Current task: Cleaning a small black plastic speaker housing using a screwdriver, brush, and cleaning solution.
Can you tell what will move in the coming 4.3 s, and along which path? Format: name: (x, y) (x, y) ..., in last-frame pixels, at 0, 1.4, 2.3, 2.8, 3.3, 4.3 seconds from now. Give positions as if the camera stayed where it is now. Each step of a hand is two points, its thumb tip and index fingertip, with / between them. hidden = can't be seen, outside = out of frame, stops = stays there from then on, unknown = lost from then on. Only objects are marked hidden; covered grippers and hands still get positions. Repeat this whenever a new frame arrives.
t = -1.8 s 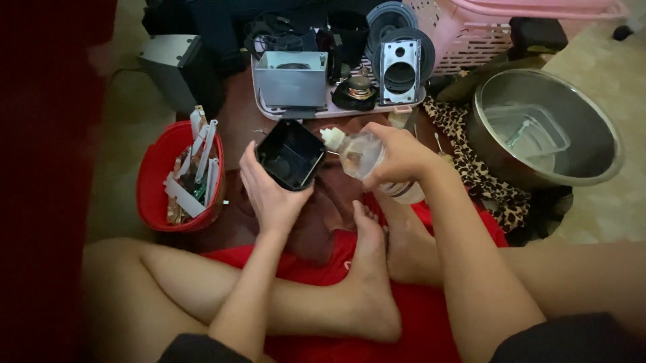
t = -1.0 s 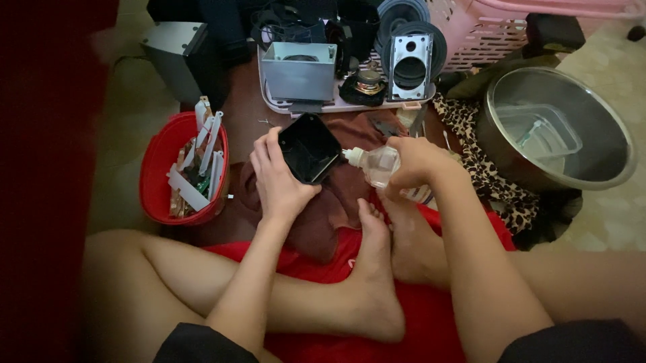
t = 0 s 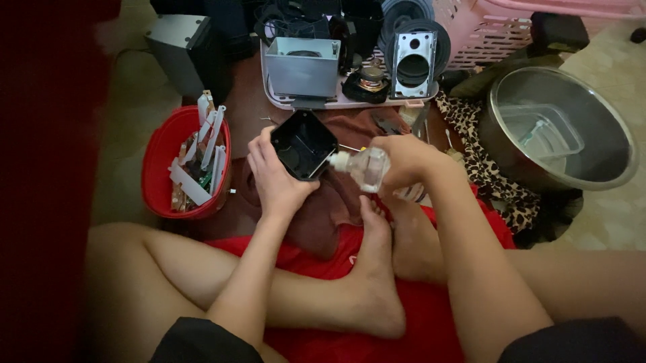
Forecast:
clear bottle of cleaning solution: (380, 170) (368, 169) (300, 51) (237, 84) stops
left hand: (311, 182)/(273, 126) (318, 180)/(266, 129) (333, 218)/(312, 223) (329, 210)/(309, 221) (326, 205)/(313, 216) (405, 167)/(394, 170)
right hand: (383, 196)/(375, 157) (365, 199)/(357, 150) (276, 43)/(306, 9) (237, 100)/(233, 57) (283, 83)/(296, 42) (498, 117)/(506, 115)

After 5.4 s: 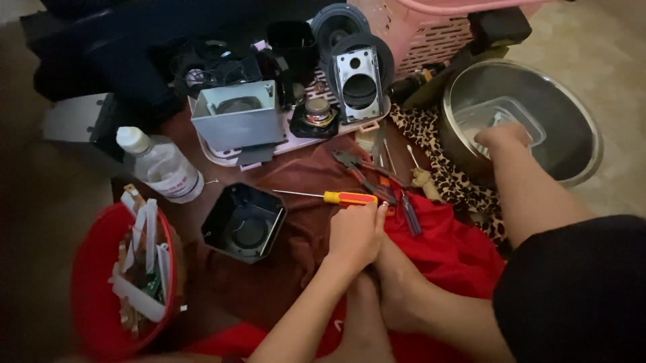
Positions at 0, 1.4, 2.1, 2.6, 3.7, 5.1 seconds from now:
black plastic speaker housing: (244, 223) (244, 223) (244, 223) (244, 223) (237, 232) (233, 234)
teal and white toothbrush: (495, 125) hidden hidden hidden (238, 239) (215, 246)
left hand: (383, 209)/(370, 220) (385, 214)/(372, 221) (381, 214)/(369, 222) (363, 260)/(353, 263) (284, 255)/(205, 238) (279, 256)/(201, 238)
right hand: (478, 140)/(506, 137) (505, 140)/(509, 138) (509, 132)/(525, 132) (499, 119)/(502, 123) (221, 223)/(245, 234) (188, 235)/(228, 242)

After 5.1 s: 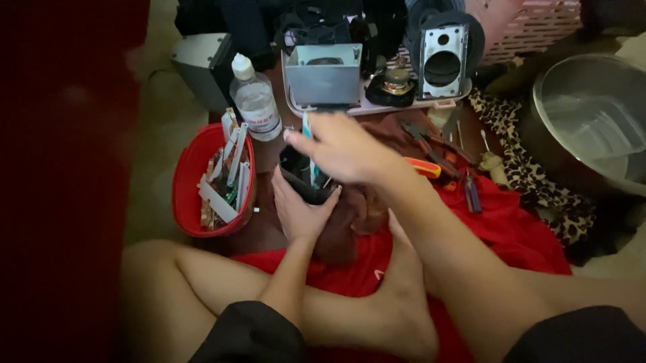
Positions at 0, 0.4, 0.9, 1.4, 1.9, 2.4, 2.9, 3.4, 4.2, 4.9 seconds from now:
teal and white toothbrush: (310, 147) (306, 151) (311, 160) (319, 147) (312, 153) (309, 159) (307, 164) (305, 162) (347, 125) (341, 126)
right hand: (289, 138)/(314, 154) (286, 147)/(307, 161) (295, 158)/(317, 169) (302, 135)/(321, 155) (293, 152)/(319, 164) (295, 156)/(315, 171) (293, 162)/(317, 175) (287, 161)/(310, 174) (339, 122)/(345, 126) (331, 121)/(340, 129)

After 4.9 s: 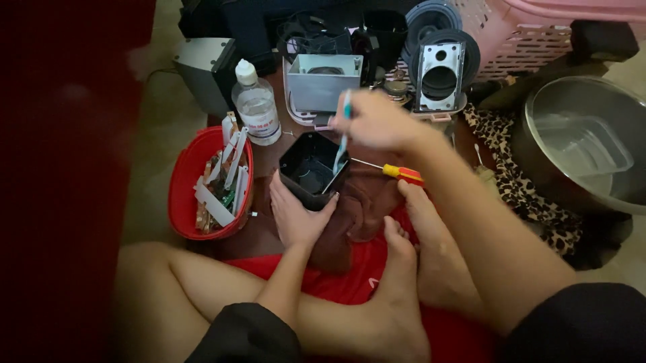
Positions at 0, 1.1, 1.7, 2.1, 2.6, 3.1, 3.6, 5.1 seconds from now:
teal and white toothbrush: (344, 130) (340, 130) (332, 148) (336, 145) (323, 150) (334, 146) (330, 146) (381, 123)
right hand: (335, 125)/(343, 133) (321, 122)/(336, 128) (322, 137)/(333, 143) (324, 141)/(336, 147) (312, 141)/(323, 152) (325, 139)/(332, 144) (322, 143)/(329, 147) (387, 100)/(392, 107)

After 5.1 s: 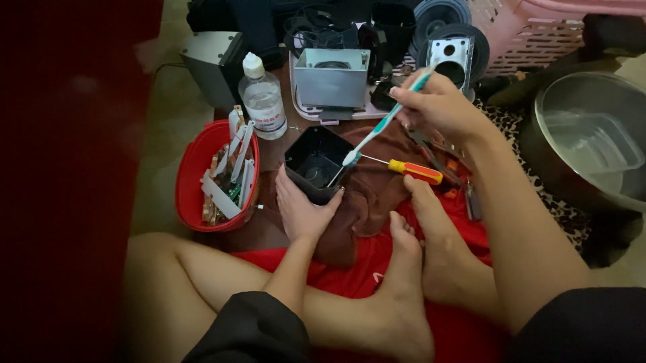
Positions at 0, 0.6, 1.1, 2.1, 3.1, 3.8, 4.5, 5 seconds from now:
teal and white toothbrush: (389, 117) (384, 127) (380, 119) (329, 152) (344, 115) (346, 133) (344, 133) (345, 140)
right hand: (396, 94)/(400, 101) (391, 101)/(393, 111) (386, 94)/(391, 100) (328, 150)/(333, 150) (336, 109)/(349, 106) (340, 128)/(354, 127) (336, 125)/(351, 125) (337, 136)/(352, 135)

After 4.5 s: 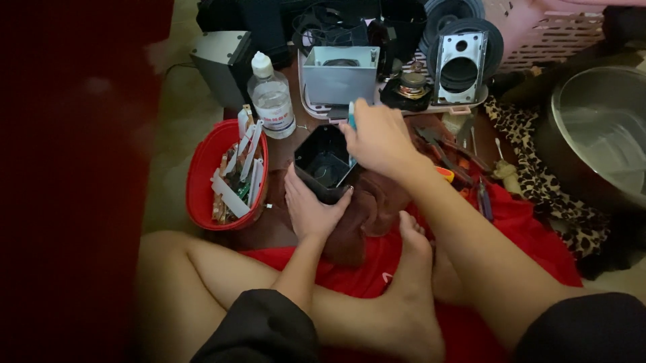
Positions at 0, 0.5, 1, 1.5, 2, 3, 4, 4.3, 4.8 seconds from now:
teal and white toothbrush: (352, 131) (353, 138) (339, 145) (330, 151) (328, 153) (321, 141) (337, 142) (331, 139) (331, 139)
right hand: (344, 124)/(360, 123) (345, 134)/(360, 134) (330, 139)/(346, 146) (319, 147)/(336, 158) (313, 147)/(334, 156) (302, 128)/(325, 137) (322, 129)/(338, 145) (316, 124)/(332, 141) (309, 125)/(331, 141)

